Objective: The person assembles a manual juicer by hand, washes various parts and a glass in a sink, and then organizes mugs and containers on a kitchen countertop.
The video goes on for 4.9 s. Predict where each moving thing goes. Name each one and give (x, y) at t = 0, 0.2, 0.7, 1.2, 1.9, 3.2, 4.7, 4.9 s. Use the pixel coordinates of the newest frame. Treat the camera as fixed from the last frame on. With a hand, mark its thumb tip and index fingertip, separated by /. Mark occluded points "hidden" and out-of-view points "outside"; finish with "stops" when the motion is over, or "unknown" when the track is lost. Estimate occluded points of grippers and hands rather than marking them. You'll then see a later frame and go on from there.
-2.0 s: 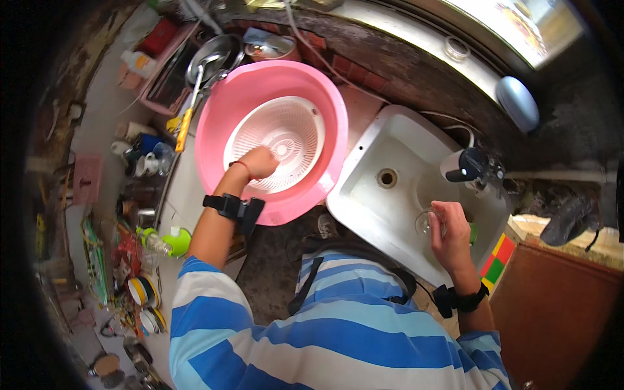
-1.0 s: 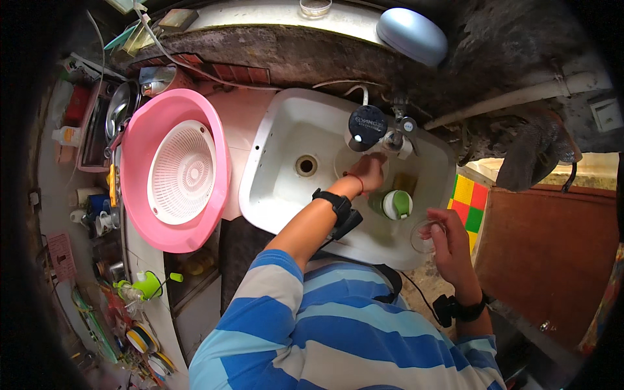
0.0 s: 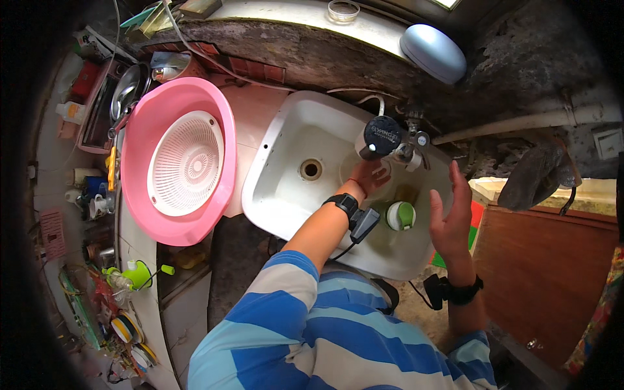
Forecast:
small clear drinking glass: (378, 175) (368, 174) (339, 174) (301, 204) (321, 214) (166, 345) (118, 325) (114, 317)
small translucent plastic cup: hidden hidden hidden hidden hidden (154, 332) (112, 312) (107, 306)
round clear plastic container: (363, 174) (363, 174) (363, 174) (369, 176) (356, 155) (155, 315) (103, 298) (100, 291)
left hand: (373, 157)/(378, 159) (377, 156)/(383, 154) (334, 158)/(338, 158) (297, 189)/(306, 188) (316, 199)/(329, 196) (142, 342)/(161, 332) (105, 322)/(113, 316) (101, 315)/(109, 309)
right hand: (436, 194)/(455, 165) (427, 188)/(443, 154) (404, 190)/(415, 155) (347, 198)/(359, 185) (367, 168)/(365, 166) (181, 345)/(169, 347) (122, 180)/(127, 175) (118, 188)/(121, 184)

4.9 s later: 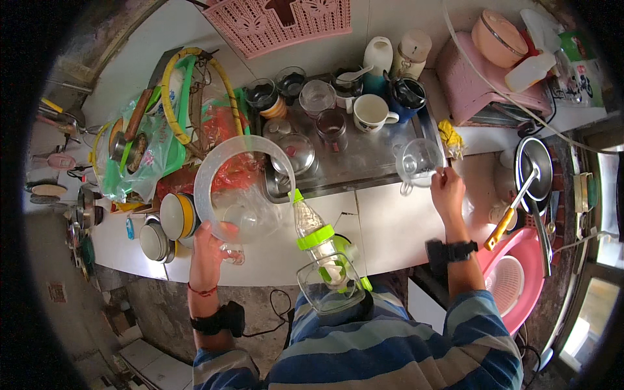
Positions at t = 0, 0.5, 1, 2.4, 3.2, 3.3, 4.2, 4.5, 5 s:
small clear drinking glass: (233, 255) (251, 231) (249, 243) (271, 232) (273, 233) (271, 233) (266, 239) (282, 228) (282, 217)
small translucent plastic cup: (233, 222) (254, 197) (255, 212) (276, 192) (276, 196) (275, 197) (271, 201) (289, 190) (288, 182)
round clear plastic container: (245, 189) (271, 164) (259, 177) (285, 163) (294, 165) (292, 165) (285, 169) (314, 161) (392, 115)
clear glass mug: (419, 162) (413, 224) stops
blue tumbler with black lid: (406, 98) (406, 98) (406, 98) (497, 162) (489, 173) stops
white ceramic mug: (371, 113) (371, 113) (371, 113) (371, 113) (371, 113) (371, 113) (370, 146) (358, 154) (358, 154)
left hand: (203, 222)/(227, 223) (226, 198)/(249, 202) (220, 213)/(243, 213) (236, 197)/(265, 199) (245, 199)/(272, 204) (245, 199)/(272, 204) (239, 207)/(267, 209) (262, 191)/(287, 200) (266, 187)/(287, 197)
right hand: (436, 175)/(438, 174) (432, 225)/(433, 219) (419, 170)/(441, 155) (477, 162)/(517, 169) (472, 175)/(502, 189) (470, 178)/(496, 189) (387, 159)/(386, 147) (379, 165)/(381, 147) (422, 136)/(419, 128)

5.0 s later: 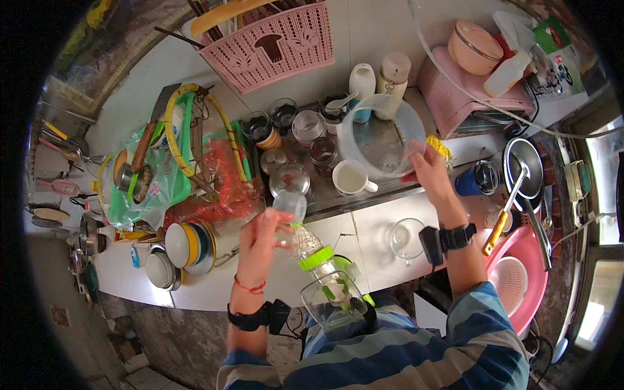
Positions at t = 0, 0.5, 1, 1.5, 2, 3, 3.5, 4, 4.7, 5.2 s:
small clear drinking glass: (286, 239) (248, 298) (233, 315) (235, 315) (234, 315) (236, 318) stops
small translucent plastic cup: (290, 206) (242, 267) (230, 293) (228, 292) (228, 293) (230, 295) (232, 293) stops
round clear plastic container: (382, 136) (384, 141) (384, 138) (384, 138) (384, 138) (384, 138) (384, 138) (384, 138) (384, 138) (397, 144)
cream thermos flask: (392, 84) (392, 84) (395, 79) (409, 65) (395, 103) (373, 98) (373, 98) (373, 98) (373, 98) (400, 98)
white and teal bottle: (362, 92) (362, 92) (362, 92) (362, 92) (362, 92) (367, 90) (362, 70) (397, 114) (385, 131) (389, 130)
left hand: (270, 212)/(289, 220) (218, 275)/(242, 278) (201, 303)/(222, 305) (204, 301)/(224, 304) (206, 302)/(224, 304) (209, 304)/(228, 306) (211, 304)/(230, 305) stops
right hand: (411, 154)/(409, 146) (400, 150)/(410, 151) (382, 93)/(417, 74) (402, 78)/(427, 64) (392, 115)/(412, 98) (356, 83)/(384, 63) (357, 75)/(372, 49) (399, 125)/(419, 91) (375, 133)/(404, 111) (386, 154)/(430, 135)

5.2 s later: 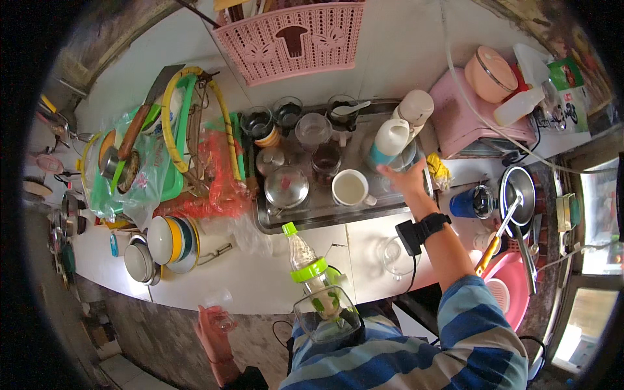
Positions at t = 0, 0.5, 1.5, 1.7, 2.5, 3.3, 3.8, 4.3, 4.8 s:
small clear drinking glass: (223, 323) (222, 323) (222, 319) (221, 319) (219, 318) (218, 312) (217, 307) (234, 309) (226, 319)
small translucent plastic cup: (218, 299) (216, 300) (216, 299) (215, 298) (214, 297) (214, 289) (215, 283) (233, 276) (223, 294)
round clear plastic container: (395, 157) (384, 140) stops
cream thermos flask: (411, 115) (410, 109) (406, 105) stops
white and teal bottle: (389, 142) (379, 126) (374, 116) (371, 109) stops
left hand: (196, 308)/(216, 311) (193, 307)/(213, 311) (193, 305)/(213, 308) (192, 304)/(213, 308) (191, 302)/(211, 308) (191, 293)/(211, 299) (192, 287)/(209, 290) (203, 283)/(227, 285) (201, 302)/(221, 305)
right hand: (383, 167)/(429, 152) (365, 150)/(408, 148) (374, 141)/(404, 128) (373, 139)/(404, 128) (368, 136)/(371, 146) (373, 141)/(374, 140) (481, 180)/(495, 172) (377, 224)/(377, 210) (329, 161)/(340, 145)

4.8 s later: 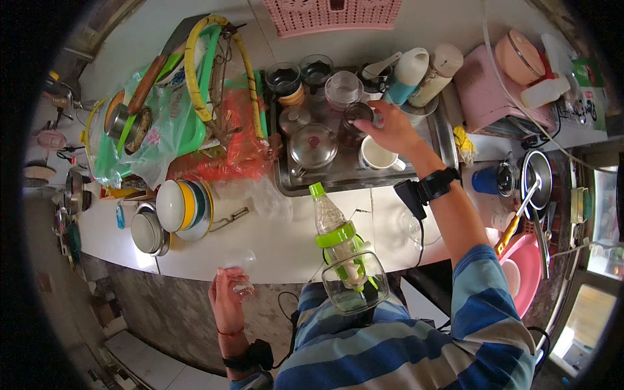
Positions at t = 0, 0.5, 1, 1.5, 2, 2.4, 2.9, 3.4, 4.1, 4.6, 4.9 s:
small clear drinking glass: (242, 289) (239, 286) (238, 286) (241, 286) (239, 290) (242, 289) (239, 290) (243, 277) (250, 248) (231, 244) (236, 245)
small translucent plastic cup: (240, 261) (238, 260) (238, 261) (240, 260) (237, 263) (239, 262) (236, 265) (248, 245) (247, 236) (247, 229) (249, 227)
tall brown translucent tumbler: (356, 122) (355, 120) (436, 97) (431, 105) (378, 112) (364, 119) (358, 120) stops
left hand: (216, 270)/(237, 273) (216, 267)/(235, 271) (216, 268)/(235, 272) (217, 267)/(237, 272) (216, 271)/(235, 275) (217, 269)/(237, 273) (216, 271)/(234, 276) (213, 250)/(237, 252) (229, 222)/(253, 226) (213, 227)/(231, 232) (217, 227)/(235, 232)
right hand: (360, 122)/(371, 107) (347, 134)/(367, 103) (435, 98)/(464, 86) (430, 107)/(456, 92) (377, 124)/(397, 93) (364, 128)/(385, 97) (359, 129)/(375, 94) (389, 144)/(392, 125) (468, 216)/(472, 202) (425, 229)/(429, 237) (428, 231)/(429, 229)

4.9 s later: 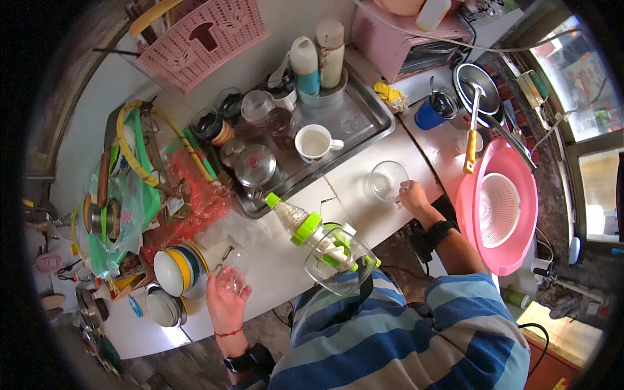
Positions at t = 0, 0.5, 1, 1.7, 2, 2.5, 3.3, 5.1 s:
small clear drinking glass: (231, 281) (230, 282) (238, 296) (243, 304) (244, 303) (239, 299) (234, 300) (262, 272)
small translucent plastic cup: (235, 260) (235, 262) (242, 276) (243, 283) (245, 283) (241, 280) (235, 282) (257, 240)
blue tumbler with black lid: (435, 111) (435, 111) (435, 107) (362, 89) (355, 86) stops
white ceramic mug: (313, 142) (313, 142) (313, 142) (313, 142) (313, 142) (313, 142) (341, 131) (358, 121)
left hand: (209, 272)/(225, 271) (208, 275)/(224, 273) (214, 288)/(231, 284) (220, 298)/(236, 292) (222, 300)/(237, 294) (218, 293)/(232, 288) (212, 294)/(226, 289) (231, 253)/(257, 244)
right hand: (399, 188)/(400, 186) (415, 119)/(451, 121) (423, 107)/(453, 110) (353, 99)/(378, 83) (348, 96)/(373, 78) (355, 103)/(384, 76) (355, 126)/(359, 123) (310, 173)/(296, 149)

